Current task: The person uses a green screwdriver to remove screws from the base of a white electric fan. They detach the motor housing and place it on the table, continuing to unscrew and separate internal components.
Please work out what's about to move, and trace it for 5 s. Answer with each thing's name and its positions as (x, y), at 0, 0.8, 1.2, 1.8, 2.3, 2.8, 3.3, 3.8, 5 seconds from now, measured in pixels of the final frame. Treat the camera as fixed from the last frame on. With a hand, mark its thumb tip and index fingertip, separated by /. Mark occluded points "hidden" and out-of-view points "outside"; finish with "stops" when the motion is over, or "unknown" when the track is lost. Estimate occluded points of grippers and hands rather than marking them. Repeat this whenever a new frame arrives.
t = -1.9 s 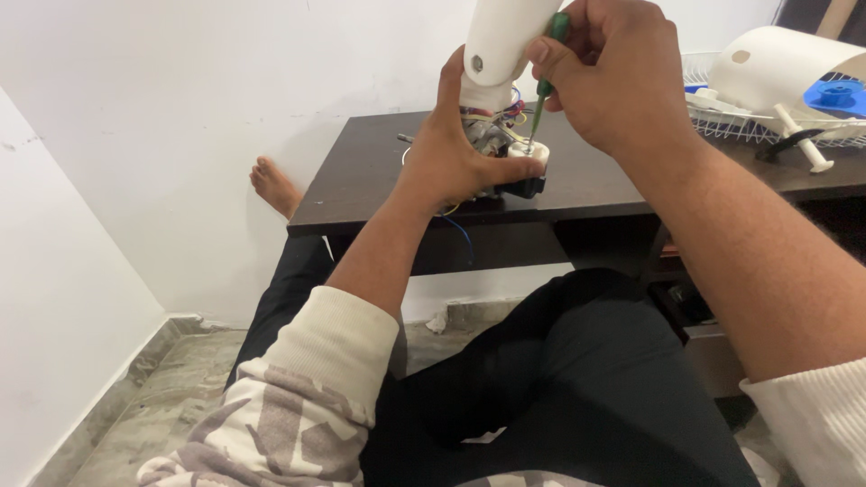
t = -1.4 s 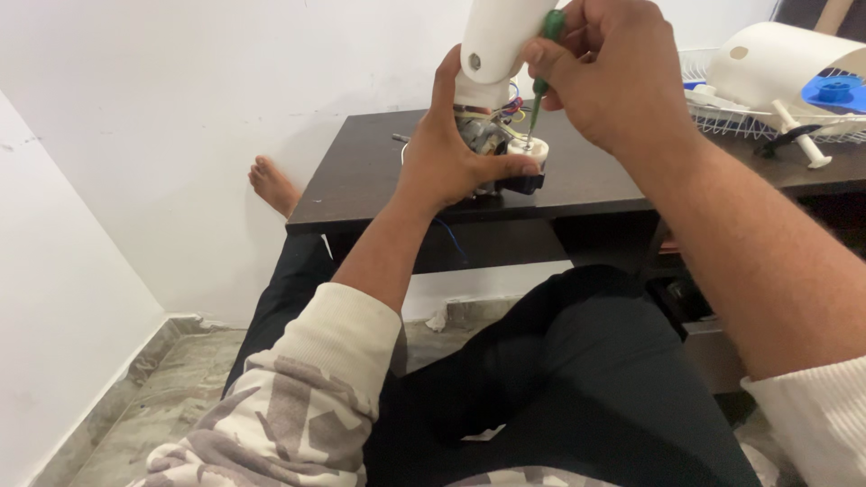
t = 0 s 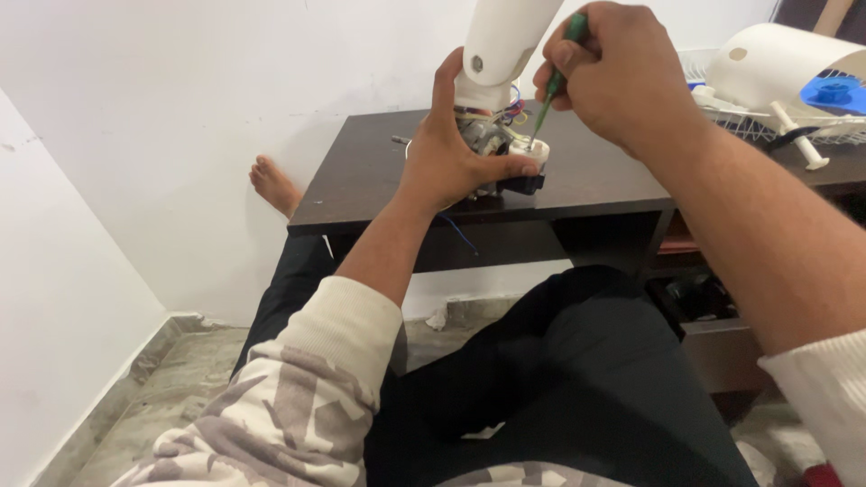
right hand: (558, 40)/(554, 58) (566, 45)/(554, 61) (559, 35)/(575, 31) (552, 39)/(590, 56) (563, 37)/(565, 24) (553, 39)/(574, 40) (562, 28)/(582, 33) (551, 43)/(572, 18) (559, 112)/(568, 122)

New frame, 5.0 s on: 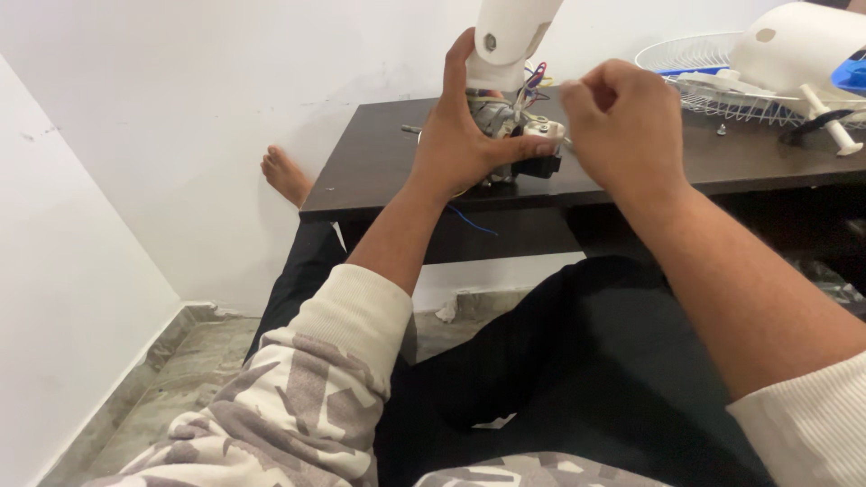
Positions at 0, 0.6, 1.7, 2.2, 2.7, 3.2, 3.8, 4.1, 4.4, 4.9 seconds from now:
left hand: (549, 154)/(473, 30) (549, 156)/(473, 27) (526, 111)/(472, 28) (522, 98)/(471, 26) (521, 96)/(472, 28) (528, 107)/(473, 25) (520, 103)/(472, 22) stops
right hand: (574, 93)/(584, 104) (545, 131)/(562, 133) (543, 128)/(556, 130) (543, 124)/(554, 124) (541, 124)/(549, 122) (537, 121)/(552, 114) (542, 126)/(561, 128) (542, 121)/(551, 117) stops

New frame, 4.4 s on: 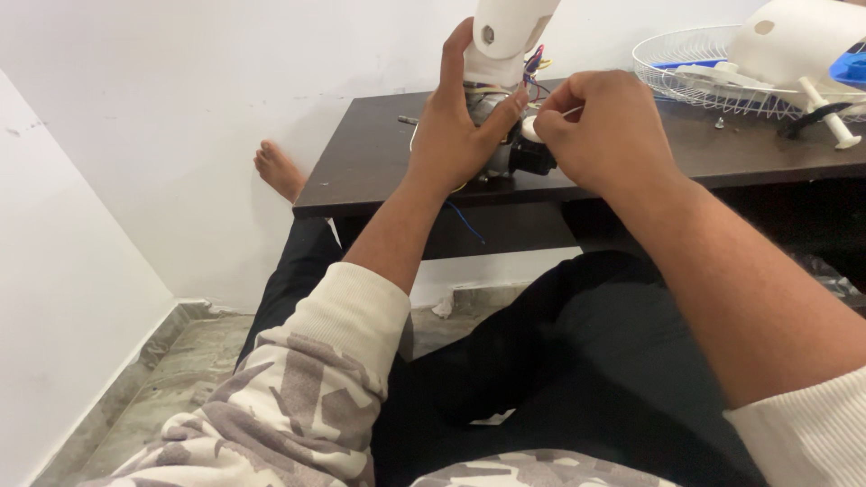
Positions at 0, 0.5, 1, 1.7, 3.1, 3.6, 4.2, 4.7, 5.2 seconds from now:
round white plastic gear: (530, 129) (530, 129) (530, 129) (530, 129) (530, 129) (546, 123) (545, 120) stops
right hand: (545, 118)/(553, 119) (543, 119)/(550, 121) (543, 119)/(556, 120) (553, 117)/(567, 121) (615, 80)/(583, 89) (530, 136)/(563, 108) (534, 125)/(552, 94) (530, 139)/(570, 90) (539, 127)/(571, 73)

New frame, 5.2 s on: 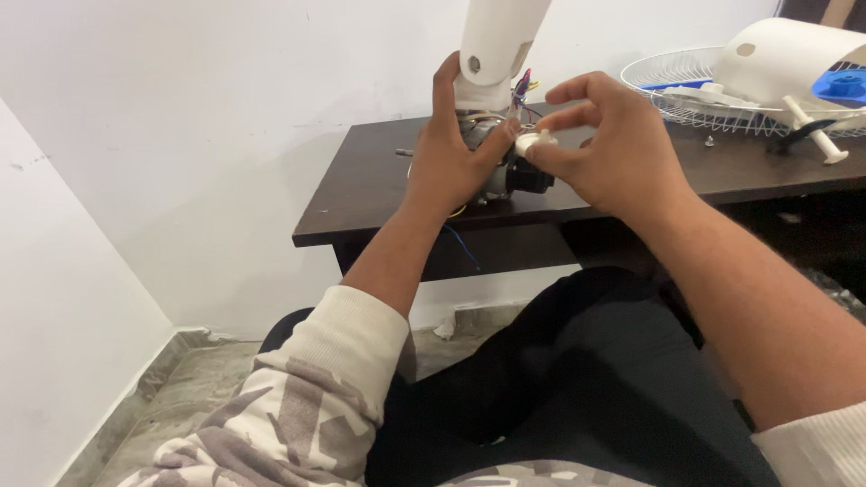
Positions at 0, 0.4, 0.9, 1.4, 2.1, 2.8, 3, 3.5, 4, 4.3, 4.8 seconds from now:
round white plastic gear: (536, 141) (537, 143) (534, 141) (566, 84) (647, 149) (634, 122) stops
right hand: (528, 152)/(557, 100) (526, 158)/(557, 110) (519, 163)/(562, 107) (566, 103)/(599, 66) (640, 165)/(663, 162) (650, 164)/(658, 161) (677, 152)/(682, 156) (739, 132)/(747, 144) (717, 150)/(726, 152) (710, 156)/(718, 152) (727, 165)/(719, 171)

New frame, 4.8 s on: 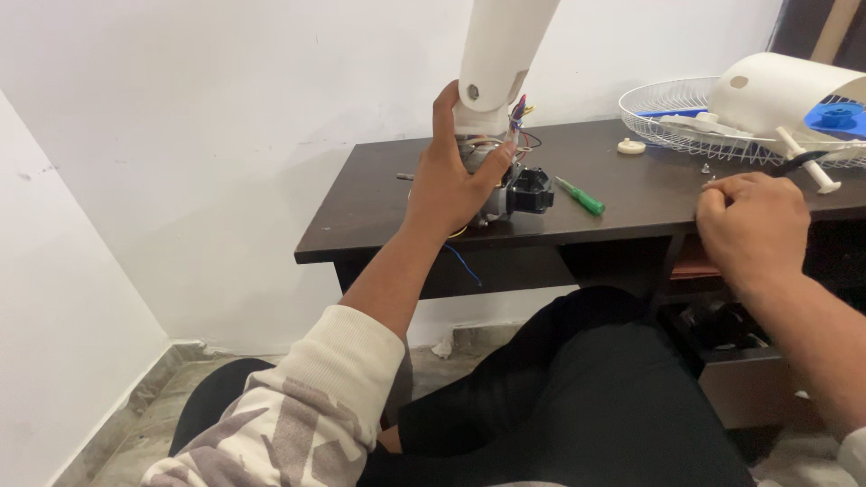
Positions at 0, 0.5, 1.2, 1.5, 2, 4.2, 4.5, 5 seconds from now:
fan motor with white stand: (483, 131) (482, 131) (482, 133) (482, 132) (482, 132) (477, 69) (487, 70) (479, 67)
small metal screw: (712, 180) hidden hidden hidden hidden hidden (785, 91) (704, 172)
left hand: (507, 147)/(461, 80) (507, 148)/(461, 82) (509, 147)/(461, 79) (508, 149)/(460, 81) (507, 148)/(459, 84) (503, 84)/(447, 18) (511, 81)/(457, 14) (501, 86)/(454, 13)
right hand: (718, 191)/(711, 197) (700, 196)/(697, 196) (697, 198)/(702, 200) (684, 193)/(700, 197) (686, 190)/(699, 190) (779, 62)/(772, 68) (775, 61)/(765, 68) (755, 114)/(739, 120)

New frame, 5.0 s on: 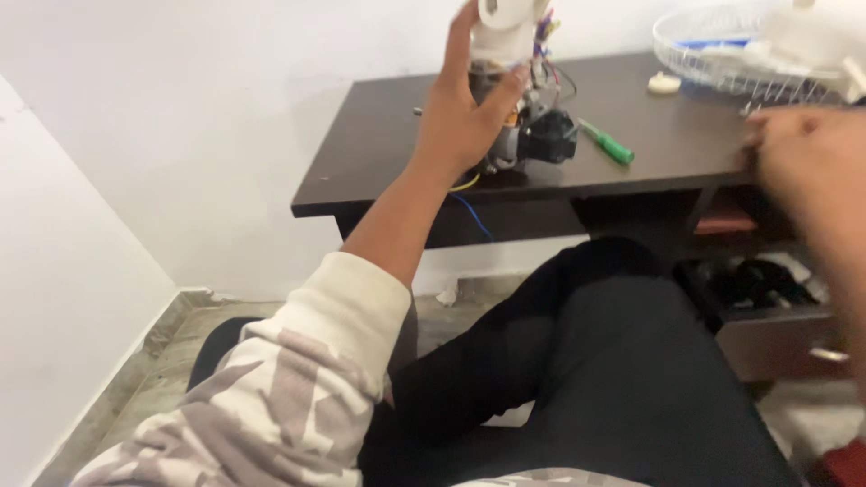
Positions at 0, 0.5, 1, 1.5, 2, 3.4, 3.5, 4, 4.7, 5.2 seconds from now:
green screwdriver: (608, 142) (569, 202) (574, 190) (573, 199) (583, 204) (639, 163) (621, 166) (595, 187) (596, 190) (599, 202)
fan motor with white stand: (502, 58) (497, 116) (504, 108) (500, 111) stops
left hand: (523, 79)/(481, 3) (499, 132)/(482, 75) (506, 126)/(488, 74) (506, 131)/(487, 72) (505, 127)/(508, 86) (517, 134)/(508, 107) stops
right hand: (773, 120)/(756, 125) (581, 214)/(587, 202) (587, 213)/(578, 175) (592, 214)/(570, 187) (603, 222)/(566, 173) (618, 139)/(613, 151) (608, 131)/(601, 142) (593, 144)/(585, 154) (590, 155)/(585, 161) (586, 172)/(580, 170)

